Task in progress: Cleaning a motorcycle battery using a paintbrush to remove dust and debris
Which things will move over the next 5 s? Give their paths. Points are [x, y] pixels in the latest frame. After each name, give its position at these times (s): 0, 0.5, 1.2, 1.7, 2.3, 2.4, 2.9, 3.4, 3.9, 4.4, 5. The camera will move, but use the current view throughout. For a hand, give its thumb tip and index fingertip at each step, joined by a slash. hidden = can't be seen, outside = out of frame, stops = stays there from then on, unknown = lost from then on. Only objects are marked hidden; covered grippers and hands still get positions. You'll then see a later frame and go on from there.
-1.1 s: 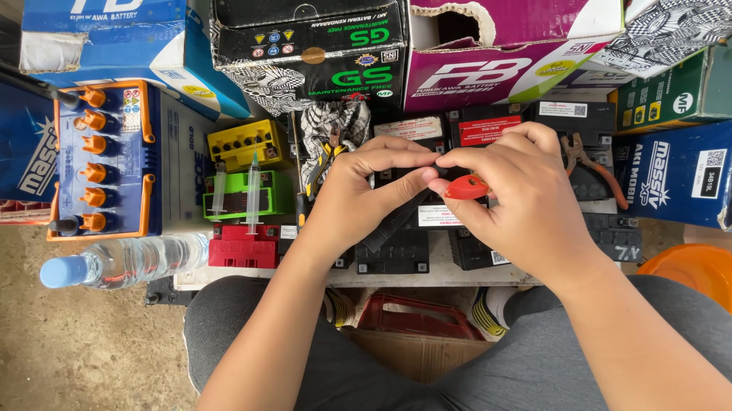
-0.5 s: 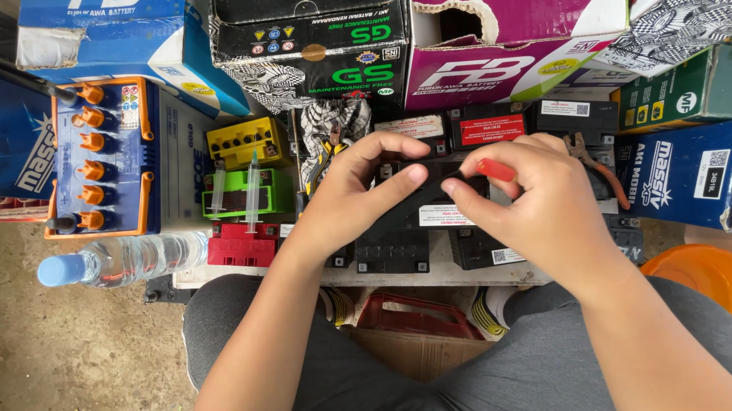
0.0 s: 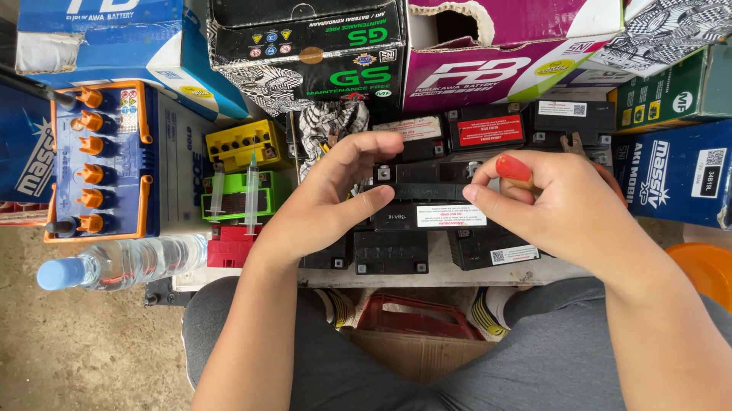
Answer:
paintbrush with red-tipped wooden handle: [517, 177] [521, 177] [521, 174] [522, 189] [521, 188] [519, 188] [518, 187] [514, 187] [505, 193] [507, 191] [518, 182]
left hand: [388, 191]/[400, 142] [392, 190]/[403, 144] [395, 191]/[408, 147] [392, 191]/[406, 151] [383, 192]/[404, 149] [385, 191]/[403, 149] [381, 192]/[405, 158] stops
right hand: [473, 193]/[476, 206] [482, 195]/[499, 208] [482, 195]/[475, 165] [479, 192]/[466, 164] [478, 191]/[465, 164] [476, 193]/[466, 164] [475, 193]/[458, 166] [473, 192]/[454, 162] [456, 192]/[441, 168] [477, 187]/[445, 165] [475, 190]/[453, 158]

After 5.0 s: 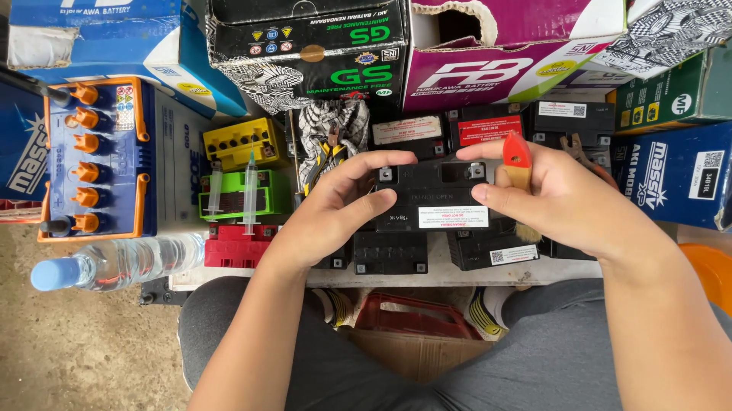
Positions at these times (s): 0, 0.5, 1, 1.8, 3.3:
paintbrush with red-tipped wooden handle: [520, 183] [523, 183] [523, 190] [524, 185] [505, 190]
left hand: [391, 193]/[413, 159] [380, 200]/[413, 160] [382, 199]/[412, 160] [380, 199]/[409, 157] [417, 241]/[413, 188]
right hand: [477, 190]/[455, 158] [479, 192]/[457, 159] [475, 193]/[455, 162] [478, 190]/[458, 163] [452, 190]/[446, 170]

